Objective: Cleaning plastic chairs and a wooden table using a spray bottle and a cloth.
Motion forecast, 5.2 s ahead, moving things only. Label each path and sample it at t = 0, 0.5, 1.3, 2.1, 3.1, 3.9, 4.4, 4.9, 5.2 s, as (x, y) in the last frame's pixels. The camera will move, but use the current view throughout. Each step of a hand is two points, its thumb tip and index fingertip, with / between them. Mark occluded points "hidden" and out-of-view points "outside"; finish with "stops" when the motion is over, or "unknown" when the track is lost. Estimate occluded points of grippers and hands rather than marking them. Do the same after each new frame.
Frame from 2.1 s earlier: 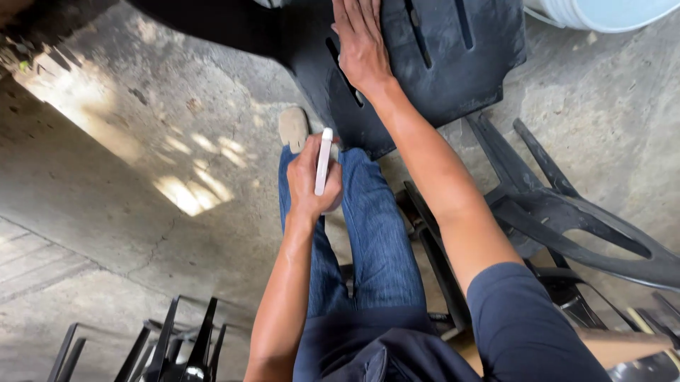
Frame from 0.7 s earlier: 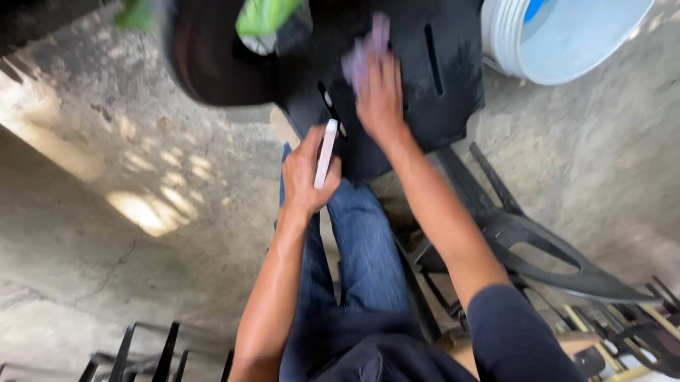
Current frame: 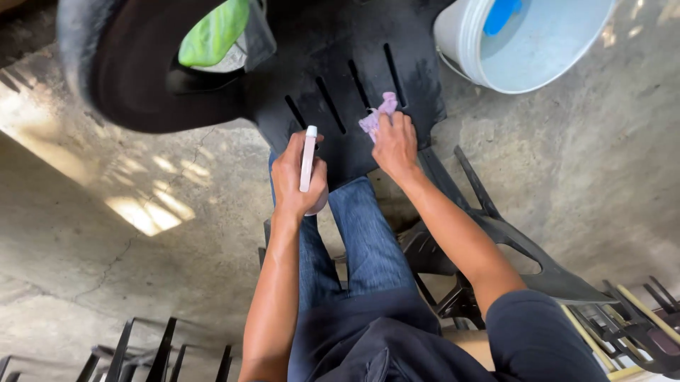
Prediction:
pink spray bottle: (311, 175) (326, 176) (349, 155) (324, 175) (260, 194) (237, 205) (247, 229) (277, 235) (280, 233)
purple cloth: (379, 116) (387, 117) (433, 101) (361, 40) (268, 113) (259, 82) (264, 119) (361, 160) (349, 157)
left hand: (316, 163)/(316, 138) (332, 161)/(331, 137) (357, 139)/(361, 117) (329, 162)/(334, 142) (262, 178)/(266, 156) (238, 192)/(236, 173) (249, 213)/(248, 193) (278, 217)/(276, 202) (278, 215)/(274, 200)
right hand: (374, 129)/(379, 108) (387, 130)/(391, 110) (422, 115)/(433, 95) (376, 50)/(373, 34) (285, 133)/(270, 110) (264, 98)/(262, 84) (270, 141)/(265, 121) (359, 181)/(362, 158) (345, 173)/(349, 155)

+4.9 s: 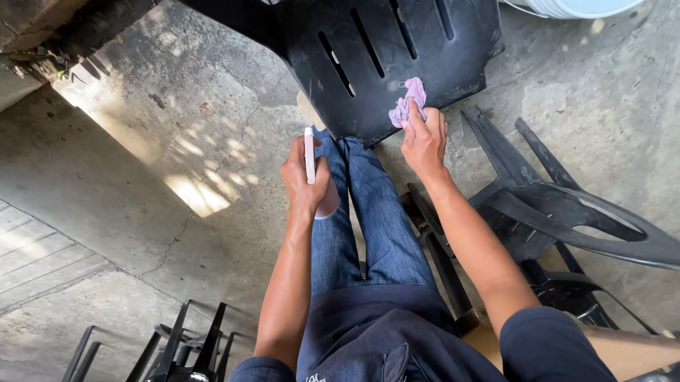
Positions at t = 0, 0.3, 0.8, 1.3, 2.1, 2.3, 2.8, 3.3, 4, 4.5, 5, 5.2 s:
pink spray bottle: (318, 178) (321, 175) (296, 173) (273, 147) (270, 134) (267, 132) (254, 143) (301, 126) (344, 112) outside outside outside
purple cloth: (409, 103) (395, 98) (309, 81) (298, 42) (281, 15) (277, 8) outside (413, 63) (416, 61) outside outside outside
left hand: (319, 158)/(316, 141) (319, 156)/(314, 138) (297, 152)/(290, 133) (274, 128)/(266, 101) (270, 120)/(264, 91) (269, 119)/(264, 89) (257, 128)/(251, 97) (308, 105)/(301, 74) (342, 76)/(343, 50) outside outside outside
right hand: (408, 128)/(410, 99) (391, 119)/(395, 95) (316, 91)/(308, 65) (305, 58)/(291, 33) unknown

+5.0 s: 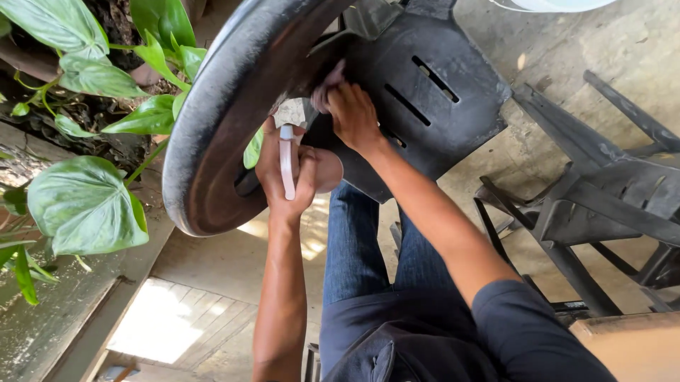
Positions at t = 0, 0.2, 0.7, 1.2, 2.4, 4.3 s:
pink spray bottle: (306, 168) (307, 172) (304, 179) (306, 175) (309, 174) (313, 230)
purple cloth: (327, 88) (362, 59) (329, 51) (337, 60) (330, 28) (258, 128)
left hand: (306, 155)/(301, 135) (300, 161)/(296, 139) (296, 164)/(293, 135) (300, 164)/(293, 122) (314, 163)/(312, 141) (310, 216)/(293, 203)
right hand: (340, 94)/(345, 82) (348, 75)/(354, 65) (322, 62)/(329, 61) (328, 77)/(332, 69) (336, 35)/(346, 23) (307, 94)/(292, 86)

